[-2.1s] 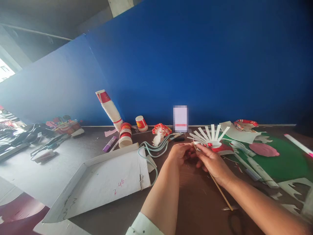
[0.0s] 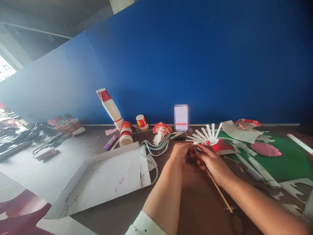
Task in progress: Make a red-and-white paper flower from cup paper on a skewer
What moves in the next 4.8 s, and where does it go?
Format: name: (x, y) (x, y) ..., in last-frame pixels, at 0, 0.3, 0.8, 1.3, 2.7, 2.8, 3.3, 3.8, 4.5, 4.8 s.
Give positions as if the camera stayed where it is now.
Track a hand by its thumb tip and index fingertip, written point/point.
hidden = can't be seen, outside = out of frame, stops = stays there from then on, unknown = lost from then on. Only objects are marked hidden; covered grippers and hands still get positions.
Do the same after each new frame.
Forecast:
fringed red-and-white paper cup flower: (207, 138) (205, 135) (207, 139) (210, 143) (209, 137) (208, 135) (210, 136) (211, 140) (208, 139) (208, 138)

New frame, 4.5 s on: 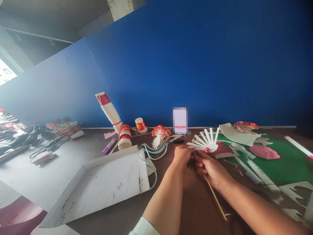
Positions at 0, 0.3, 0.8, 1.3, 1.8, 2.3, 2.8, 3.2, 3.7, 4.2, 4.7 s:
fringed red-and-white paper cup flower: (207, 142) (206, 141) (205, 138) (201, 137) (198, 142) (200, 139) (199, 140) (205, 142) (207, 144) (207, 144) (206, 140)
left hand: (197, 147)/(194, 151) (196, 146)/(193, 151) (195, 146)/(192, 151) (194, 148)/(193, 152) (194, 150)/(195, 153) (195, 153)/(194, 154) (195, 151)/(194, 153) (195, 151)/(194, 153) (195, 150)/(195, 152) stops
right hand: (193, 157)/(193, 151) (194, 157)/(194, 151) (192, 156)/(191, 150) (193, 156)/(191, 151) (193, 157)/(191, 155) (192, 157)/(192, 159) (192, 158)/(193, 154) (193, 159)/(193, 155) (194, 158)/(195, 154) (194, 157)/(196, 152) (193, 157)/(194, 151)

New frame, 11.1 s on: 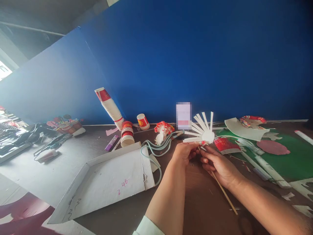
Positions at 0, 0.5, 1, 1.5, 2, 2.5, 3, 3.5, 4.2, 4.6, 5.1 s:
fringed red-and-white paper cup flower: (204, 133) (203, 133) (202, 134) (200, 134) (200, 132) (201, 133) (199, 134) (202, 136) (201, 134) (200, 132) (197, 132)
left hand: (201, 143)/(200, 144) (200, 144)/(201, 143) (203, 143)/(200, 143) (200, 140)/(199, 142) (199, 143)/(199, 143) (201, 143)/(200, 143) (201, 144)/(198, 142) (202, 142)/(198, 142) (202, 142)/(198, 143) (195, 134)/(195, 140) (188, 139)/(188, 140)

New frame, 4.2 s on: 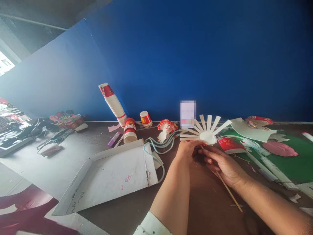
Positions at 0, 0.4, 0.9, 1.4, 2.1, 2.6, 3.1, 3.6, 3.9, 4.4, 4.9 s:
fringed red-and-white paper cup flower: (206, 133) (205, 131) (202, 131) (206, 135) (218, 129) (221, 126) (223, 127) (223, 126) (221, 127) (216, 128) (215, 130)
left hand: (207, 141)/(202, 142) (200, 133)/(200, 139) (191, 138)/(192, 139) (197, 140)/(196, 140) (203, 142)/(205, 141) (203, 140)/(204, 144) (204, 139)/(203, 145) (205, 139)/(202, 145) (205, 140)/(203, 144) (205, 142)/(200, 146) (203, 143)/(200, 145)
right hand: (202, 150)/(201, 147) (207, 148)/(204, 142) (206, 151)/(205, 145) (204, 150)/(202, 146) (205, 149)/(203, 141) (205, 147)/(201, 140) (205, 146)/(200, 141) (205, 146)/(200, 140) (204, 147)/(200, 141) (202, 149)/(200, 143) (201, 150)/(199, 146)

